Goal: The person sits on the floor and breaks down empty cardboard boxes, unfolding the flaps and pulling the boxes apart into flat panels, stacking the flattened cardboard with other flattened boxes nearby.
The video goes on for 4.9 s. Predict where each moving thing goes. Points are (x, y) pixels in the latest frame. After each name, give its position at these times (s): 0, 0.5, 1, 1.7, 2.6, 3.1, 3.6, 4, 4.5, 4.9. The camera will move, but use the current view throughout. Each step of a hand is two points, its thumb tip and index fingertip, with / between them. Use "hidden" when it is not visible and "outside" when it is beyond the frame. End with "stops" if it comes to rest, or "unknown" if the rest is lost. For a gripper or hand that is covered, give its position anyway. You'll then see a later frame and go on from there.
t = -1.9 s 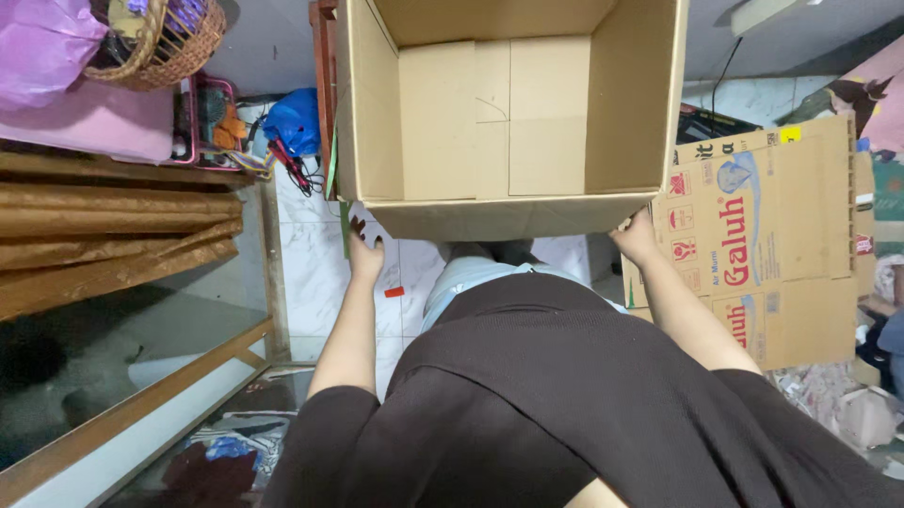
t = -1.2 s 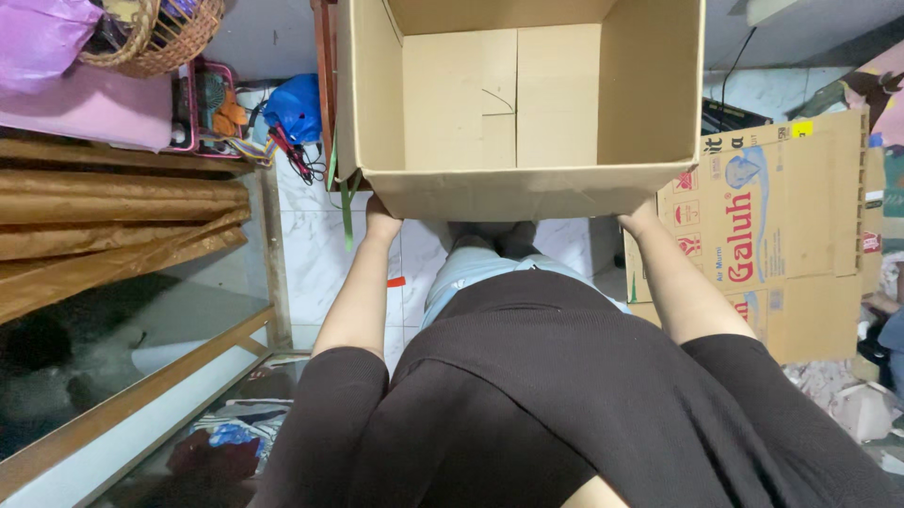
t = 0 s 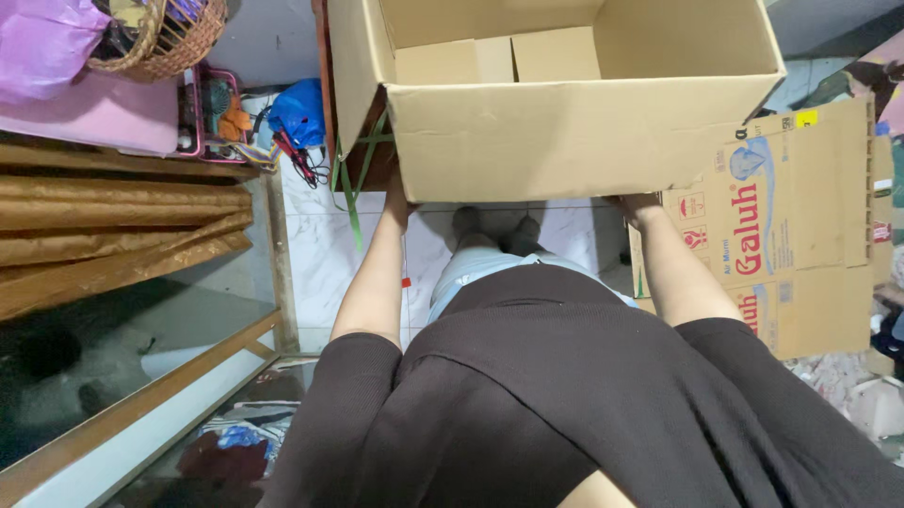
white and brown Rumput Laut chips cardboard box: (544, 87) (559, 77) (549, 83) (601, 87) (592, 84) (590, 86) (548, 84) (529, 95) (524, 99) (521, 93)
left hand: (407, 151)/(419, 152) (388, 102)/(424, 101) (384, 107)/(415, 101) (400, 117)/(430, 107) (420, 100)/(448, 107) (420, 119)/(439, 123) (397, 115)/(415, 116) (379, 134)/(402, 128) (380, 155)/(397, 148) (375, 183)/(393, 187)
right hand: (602, 153)/(597, 153) (660, 144)/(622, 132) (665, 113)/(630, 102) (704, 88)/(668, 83) (682, 61)/(650, 69) (671, 86)/(644, 102) (652, 87)/(628, 107) (651, 107)/(620, 126) (645, 127)/(629, 140) (666, 154)/(656, 167)

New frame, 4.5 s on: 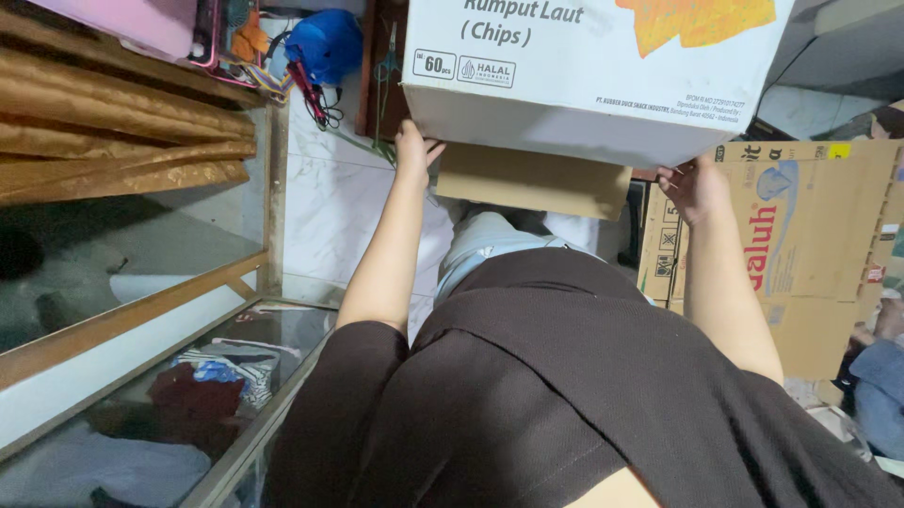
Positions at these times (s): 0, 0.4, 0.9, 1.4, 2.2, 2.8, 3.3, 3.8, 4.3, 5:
white and brown Rumput Laut chips cardboard box: (576, 78) (575, 70) (577, 60) (579, 68) (577, 46) (574, 41) (577, 35) outside stops
left hand: (408, 107)/(427, 104) (398, 138)/(415, 145) (335, 99)/(383, 98) (496, 116)/(490, 85) (534, 117)/(558, 26) (526, 124)/(557, 25) (525, 117)/(561, 22) (517, 70)/outside (507, 79)/outside (520, 102)/(526, 10)
right hand: (694, 135)/(673, 146) (709, 168)/(695, 180) (769, 156)/(740, 155) (670, 139)/(715, 127) (587, 130)/(635, 38) (597, 127)/(629, 37) (602, 128)/(629, 37) (570, 119)/(579, 42) (586, 121)/(609, 48) (600, 124)/(624, 53)

